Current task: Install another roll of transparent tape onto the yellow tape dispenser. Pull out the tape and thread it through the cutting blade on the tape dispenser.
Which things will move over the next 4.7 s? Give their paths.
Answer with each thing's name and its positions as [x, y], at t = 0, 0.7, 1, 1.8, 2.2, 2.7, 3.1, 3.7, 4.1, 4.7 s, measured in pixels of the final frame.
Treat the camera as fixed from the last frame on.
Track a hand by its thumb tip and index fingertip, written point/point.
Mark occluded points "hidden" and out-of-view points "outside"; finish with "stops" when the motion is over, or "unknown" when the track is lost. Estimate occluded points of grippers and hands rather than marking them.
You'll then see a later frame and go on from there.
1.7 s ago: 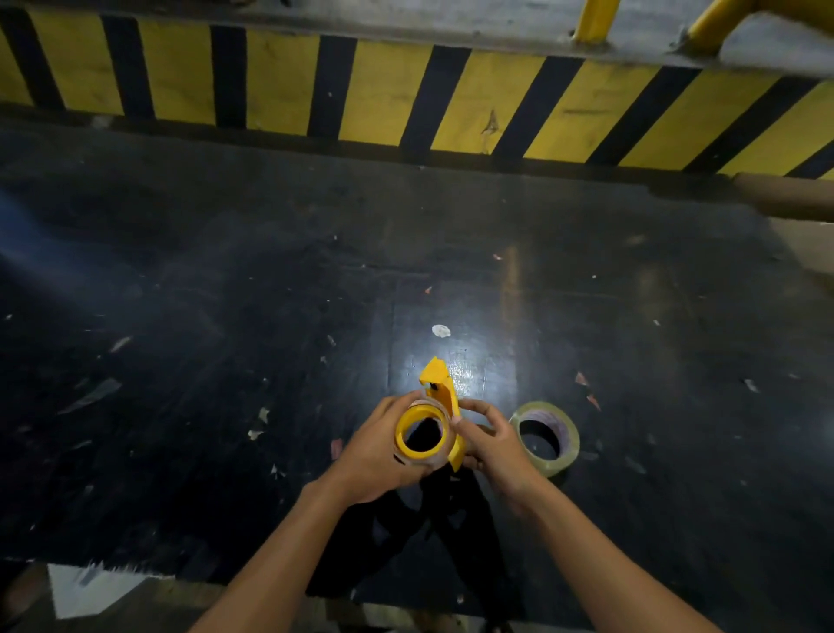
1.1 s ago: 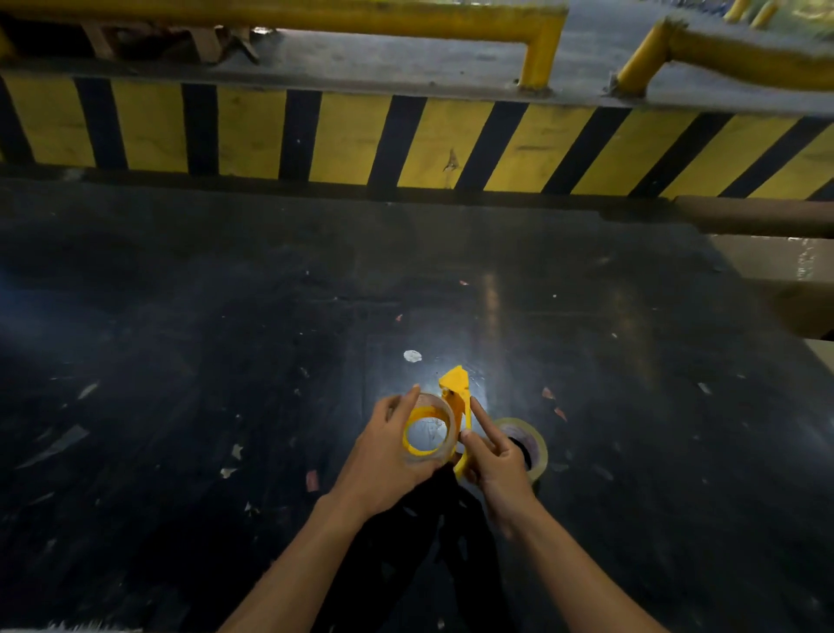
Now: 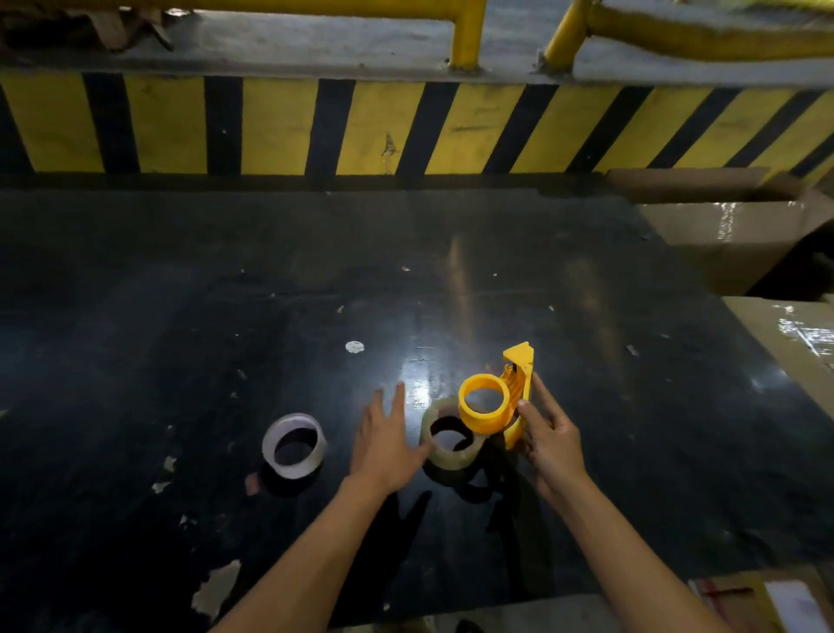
yellow tape dispenser: [502, 397] [536, 419] [499, 416] [459, 408] [459, 391] [476, 372] [439, 378] [440, 402] [440, 410] [456, 403]
full transparent tape roll: [452, 433] [448, 417] [448, 413] [436, 422] [442, 408] [456, 382] [444, 398] [446, 423] [447, 434] [456, 431]
left hand: [434, 439]/[396, 379] [475, 434]/[462, 389] [477, 429]/[454, 373] [465, 424]/[441, 384] [419, 412]/[437, 366] [438, 376]/[411, 338] [455, 412]/[419, 341] [456, 434]/[423, 352] [473, 431]/[433, 355] [468, 447]/[448, 365]
right hand: [517, 404]/[528, 375] [551, 421]/[560, 394] [503, 422]/[509, 389] [467, 420]/[468, 389] [467, 401]/[477, 367] [472, 396]/[476, 354] [452, 413]/[449, 361] [440, 383]/[439, 374] [447, 371]/[450, 380] [490, 332]/[489, 346]

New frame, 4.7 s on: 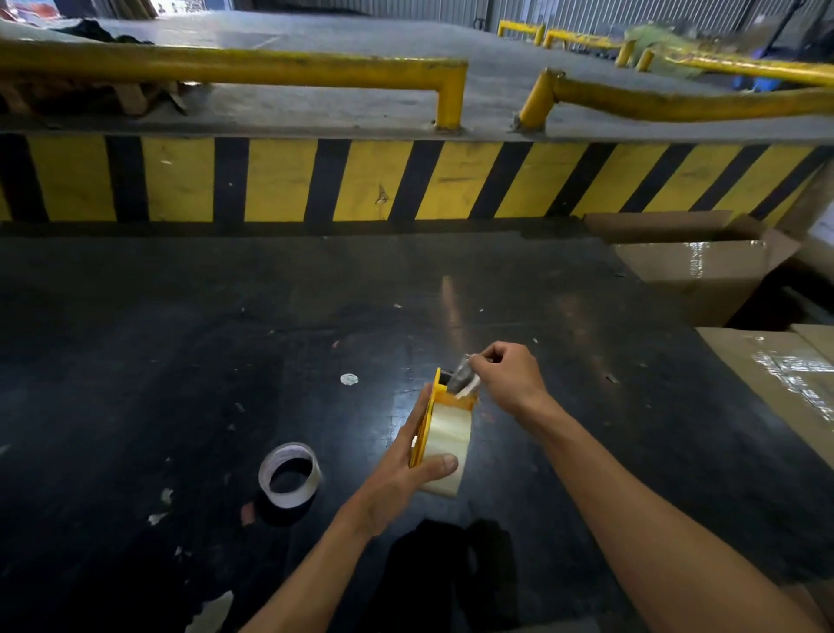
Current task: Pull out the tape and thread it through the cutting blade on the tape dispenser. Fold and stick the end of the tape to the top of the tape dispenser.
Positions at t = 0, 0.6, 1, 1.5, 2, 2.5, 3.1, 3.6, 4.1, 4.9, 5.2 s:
yellow tape dispenser: [443, 423] [451, 429] [447, 424] [452, 430] [434, 411] [439, 392] [437, 384] [428, 390] [437, 400] [440, 415] [434, 425]
full transparent tape roll: [443, 449] [446, 454] [440, 451] [444, 455] [429, 434] [418, 406] [410, 401] hidden hidden hidden hidden
left hand: [454, 464]/[435, 388] [460, 467]/[444, 394] [456, 465]/[437, 387] [457, 471]/[446, 391] [441, 444]/[425, 377] [405, 398]/[407, 380] [453, 391]/[447, 344] [422, 406]/[418, 355] [423, 415]/[423, 367] [428, 418]/[415, 378] [434, 420]/[418, 378]
right hand: [474, 358]/[473, 370] [465, 351]/[470, 365] [458, 344]/[459, 357] [469, 356]/[467, 372] [481, 388]/[439, 409] [448, 414]/[444, 386] [436, 418]/[449, 380] [460, 382]/[468, 366] [437, 340]/[433, 336] [447, 347]/[445, 347] [442, 353]/[441, 353]

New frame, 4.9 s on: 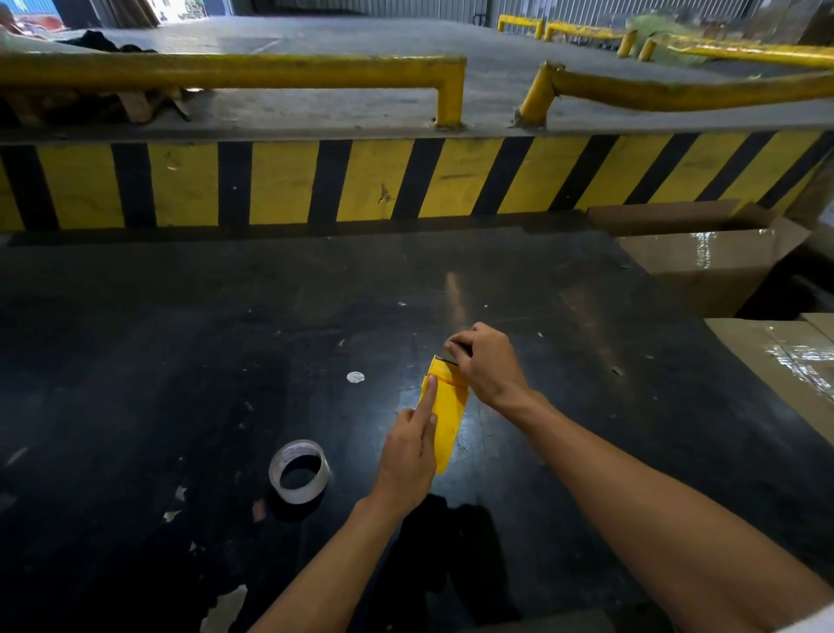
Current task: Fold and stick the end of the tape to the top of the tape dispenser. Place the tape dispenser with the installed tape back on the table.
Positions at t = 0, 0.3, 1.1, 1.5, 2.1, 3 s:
yellow tape dispenser: [444, 410] [439, 419] [428, 409] [431, 405] [436, 430] [447, 437]
nearly empty transparent tape roll: [300, 471] [300, 471] [300, 471] [300, 471] [300, 471] [318, 458]
full transparent tape roll: hidden hidden hidden hidden [437, 472] [445, 452]
left hand: [432, 412]/[420, 373] [439, 415]/[422, 374] [425, 395]/[400, 370] [419, 407]/[412, 378] [430, 439]/[419, 398] [339, 465]/[327, 433]
right hand: [450, 343]/[449, 342] [446, 348]/[445, 349] [447, 361]/[433, 352] [446, 417]/[447, 390] [447, 444]/[443, 407] [461, 435]/[461, 418]

